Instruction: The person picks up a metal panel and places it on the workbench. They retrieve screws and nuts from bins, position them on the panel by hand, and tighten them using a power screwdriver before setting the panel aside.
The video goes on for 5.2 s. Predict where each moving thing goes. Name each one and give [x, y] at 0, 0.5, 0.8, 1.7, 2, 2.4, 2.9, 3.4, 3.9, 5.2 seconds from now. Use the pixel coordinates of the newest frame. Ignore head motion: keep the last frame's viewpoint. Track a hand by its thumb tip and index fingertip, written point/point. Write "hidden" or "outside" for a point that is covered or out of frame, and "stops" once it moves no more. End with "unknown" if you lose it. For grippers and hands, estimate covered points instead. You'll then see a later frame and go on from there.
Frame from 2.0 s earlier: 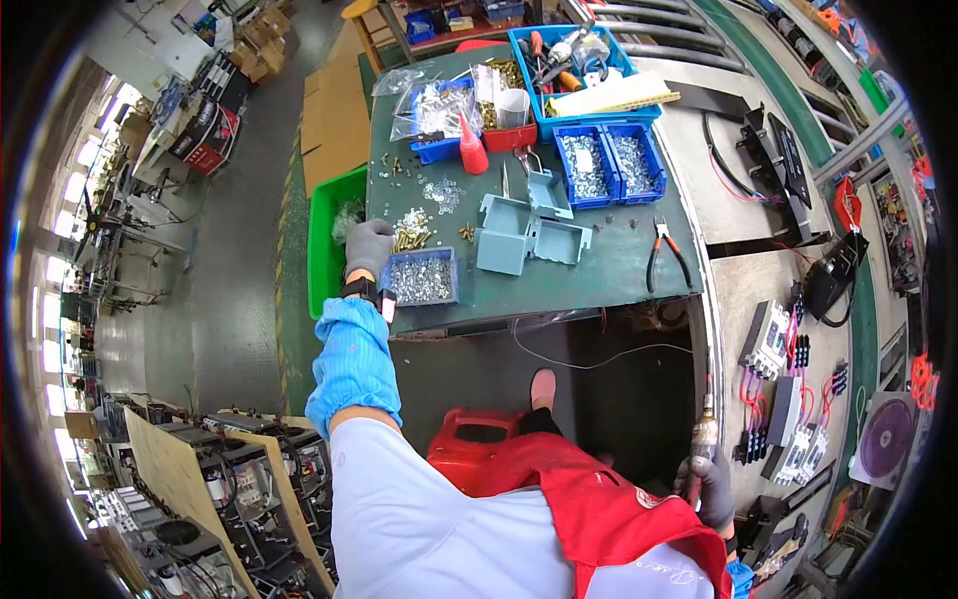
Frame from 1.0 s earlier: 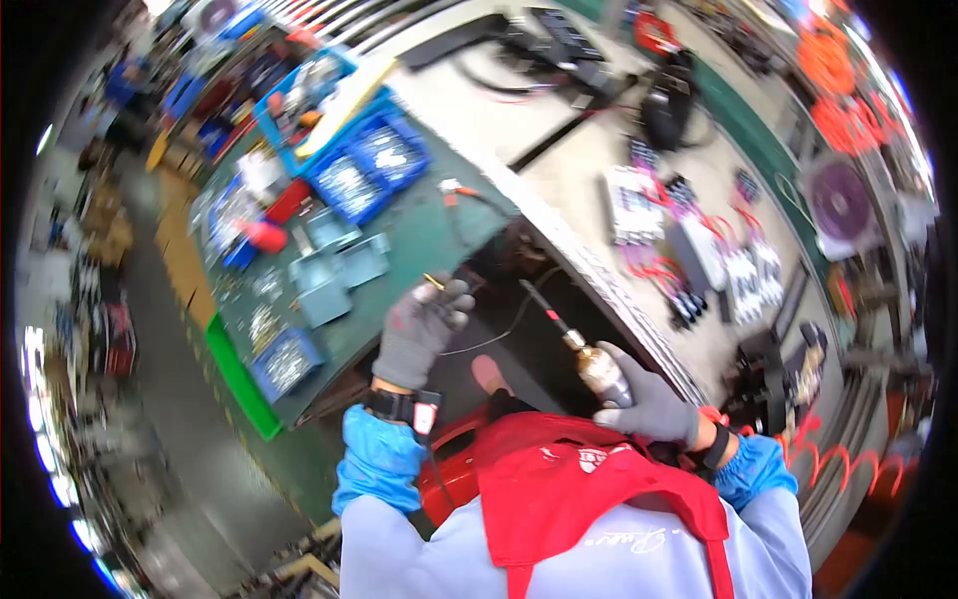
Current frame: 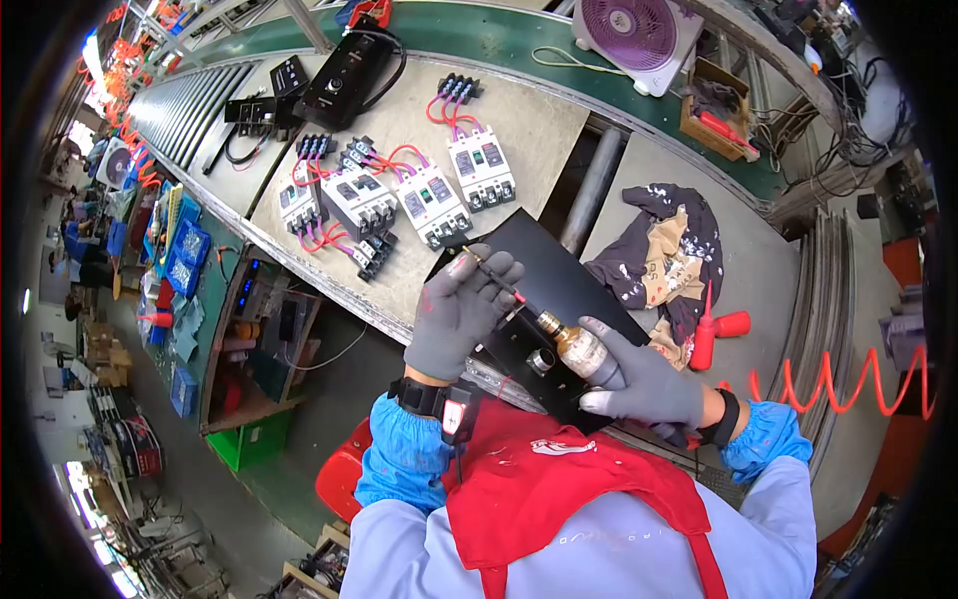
pneumatic power screwdriver: [587, 356] [616, 314] [584, 313] [570, 308] [569, 308] [565, 310] [562, 311] [561, 311] [559, 311] [551, 305]
black metal panel with connector: [536, 317] [536, 317] [525, 324] stops
brass screw: [469, 250] [503, 236] [497, 243] [488, 237] [486, 234] [486, 237] [487, 237] hidden hidden hidden
left hand: [461, 258]/[481, 249] [501, 246]/[508, 233] [460, 245]/[449, 226] [466, 253]/[469, 242] [467, 252]/[473, 240] [466, 252]/[474, 240] [469, 249]/[472, 239] [468, 251]/[471, 239] [465, 250]/[469, 241] [457, 250]/[465, 246]
right hand: [589, 406]/[589, 326] [623, 352]/[603, 283] [585, 344]/[582, 281] [571, 334]/[571, 279] [571, 336]/[570, 281] [564, 336]/[565, 284] [562, 335]/[567, 286] [560, 335]/[564, 285] [559, 335]/[562, 287] [555, 326]/[556, 280]

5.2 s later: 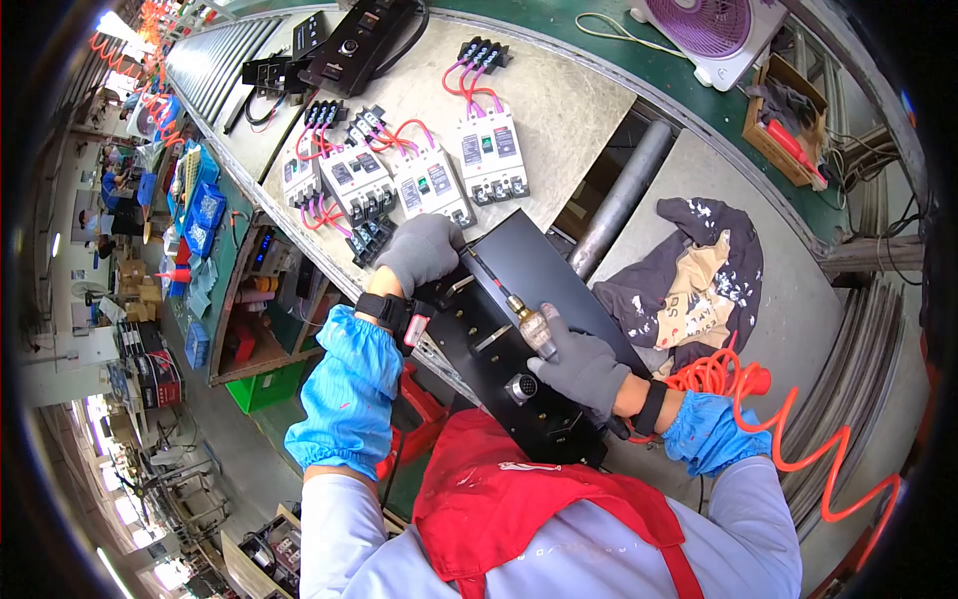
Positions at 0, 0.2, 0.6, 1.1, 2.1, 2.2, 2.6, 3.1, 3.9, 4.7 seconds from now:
left hand: [444, 257]/[458, 249] [443, 258]/[456, 250] [443, 259]/[455, 253] [440, 259]/[449, 254] [438, 264]/[442, 258] stops

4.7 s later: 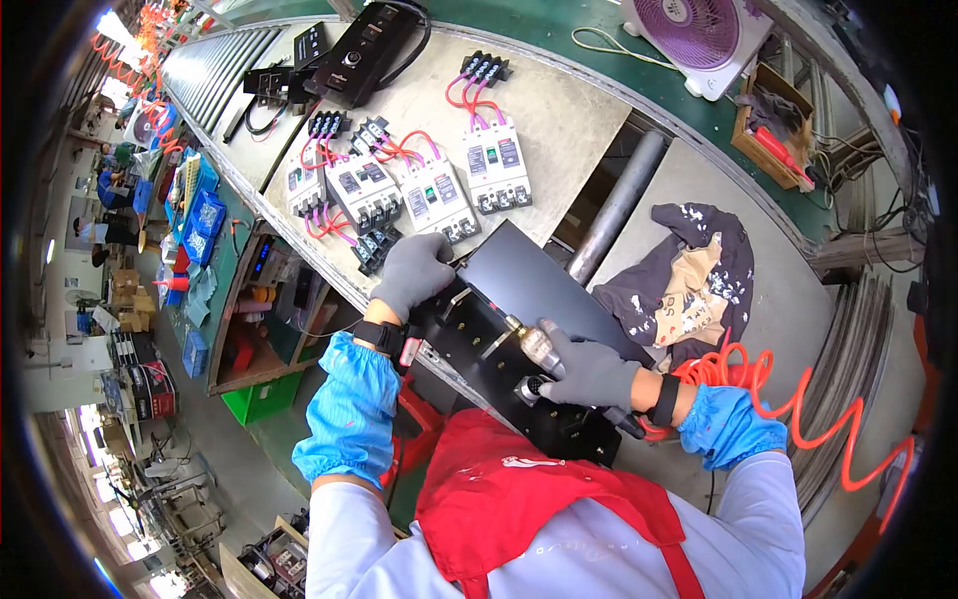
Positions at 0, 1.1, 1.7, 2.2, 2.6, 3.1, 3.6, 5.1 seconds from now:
pneumatic power screwdriver: [543, 353] [734, 452] stops
black metal panel with connector: [522, 338] [516, 337] [533, 364] [528, 345] stops
left hand: [446, 268]/[444, 258] [450, 351]/[454, 349] [518, 306]/[530, 301] [525, 312]/[538, 285] [283, 351]/[284, 349] [186, 358]/[186, 358] [193, 349]/[193, 348] [383, 422]/[432, 411]
right hand: [549, 389]/[552, 318] [680, 434]/[713, 410] [495, 446]/[480, 443] [482, 434]/[471, 438] [437, 431]/[431, 429] [280, 353]/[285, 353] [243, 328]/[252, 329] [433, 453]/[440, 444]

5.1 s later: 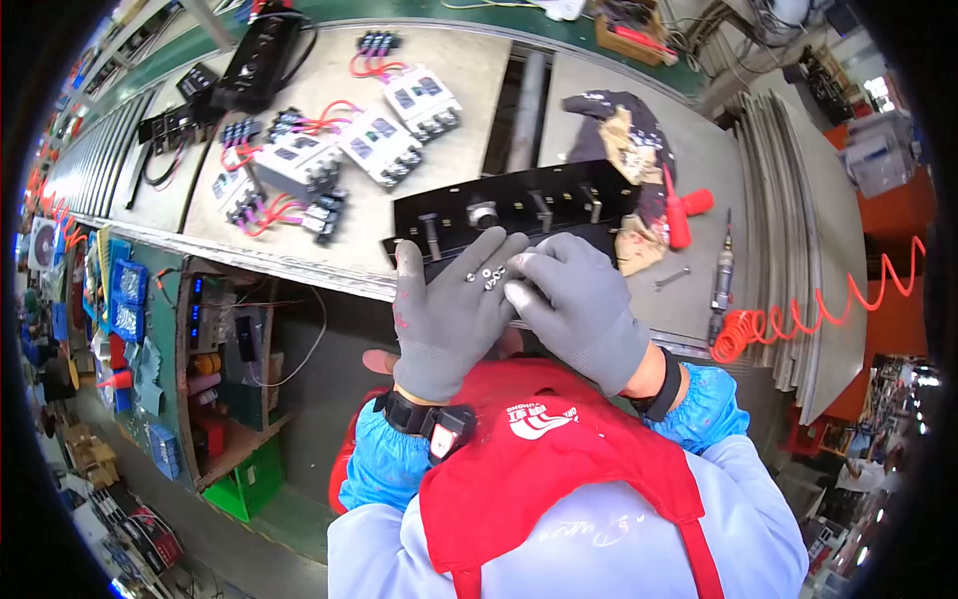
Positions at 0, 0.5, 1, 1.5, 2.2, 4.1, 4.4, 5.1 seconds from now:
handful of small silver nuts: [486, 277] [583, 283] hidden hidden hidden hidden hidden hidden
small silver nut: hidden [611, 291] [634, 273] [651, 263] [616, 231] hidden hidden [615, 232]
left hand: [451, 271]/[494, 242] [610, 293]/[608, 263] [617, 273]/[627, 278] [641, 263]/[645, 270] [621, 232]/[609, 230] [624, 234]/[613, 232] unknown
right hand: [516, 290]/[520, 269] [620, 301]/[620, 283] [644, 284]/[636, 269] [664, 271]/[653, 261] [630, 235]/[625, 232] [654, 211]/[636, 220] [653, 210]/[632, 217] [621, 222]/[618, 239]

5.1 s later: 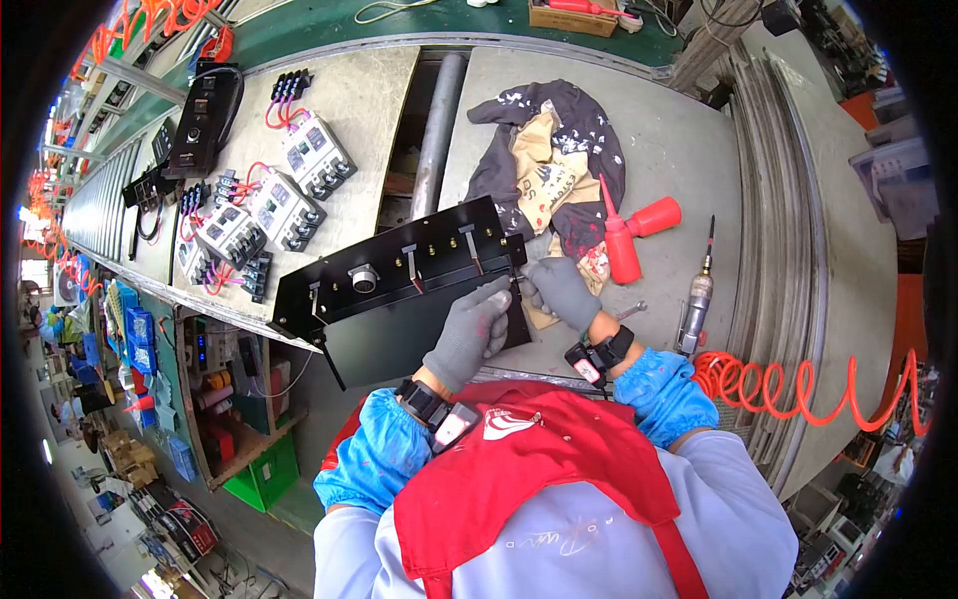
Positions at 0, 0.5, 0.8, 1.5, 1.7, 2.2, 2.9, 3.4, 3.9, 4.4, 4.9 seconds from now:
right hand: [525, 267]/[525, 286] [558, 255]/[541, 268] [558, 254]/[540, 264] [556, 254]/[537, 259] [555, 257]/[538, 260] [556, 255]/[541, 262] [525, 271]/[525, 286] [556, 249]/[542, 258] [526, 271]/[525, 274] [523, 268]/[519, 257] [549, 251]/[538, 267]

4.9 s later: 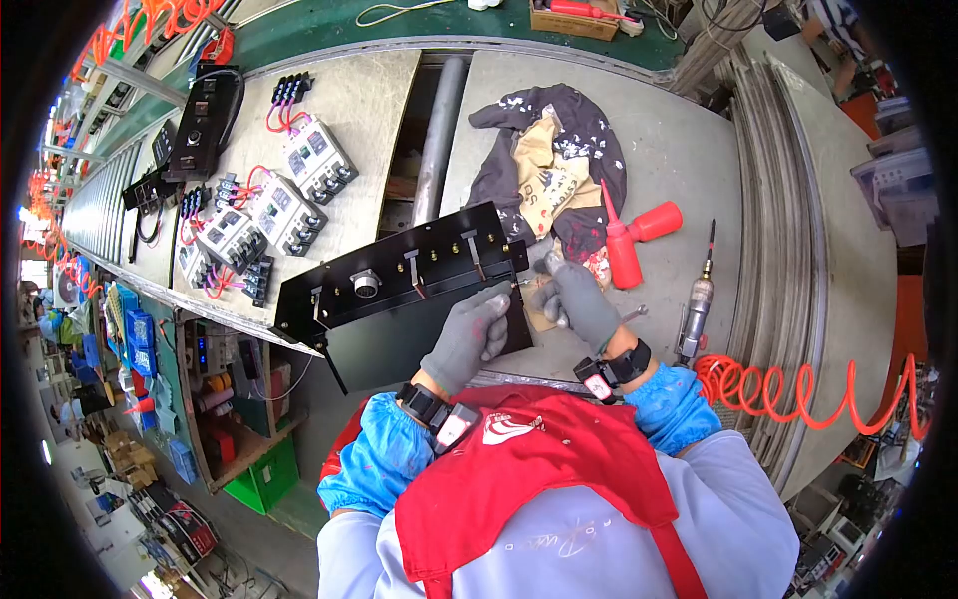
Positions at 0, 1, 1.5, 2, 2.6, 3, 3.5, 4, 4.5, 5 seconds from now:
left hand: [503, 299]/[514, 290] [504, 300]/[515, 291] [504, 299]/[516, 290] [503, 298]/[515, 290] [503, 297]/[517, 291] [501, 297]/[515, 289] [501, 297]/[514, 291] [499, 299]/[513, 292] [498, 303]/[512, 295] [444, 287]/[498, 292]
right hand: [551, 257]/[540, 273] [529, 275]/[525, 292] [526, 286]/[527, 280] [525, 275]/[525, 296] [525, 276]/[524, 286] [525, 284]/[524, 278] [535, 292]/[524, 279] [558, 294]/[540, 289] [534, 279]/[535, 281] [555, 282]/[554, 276]

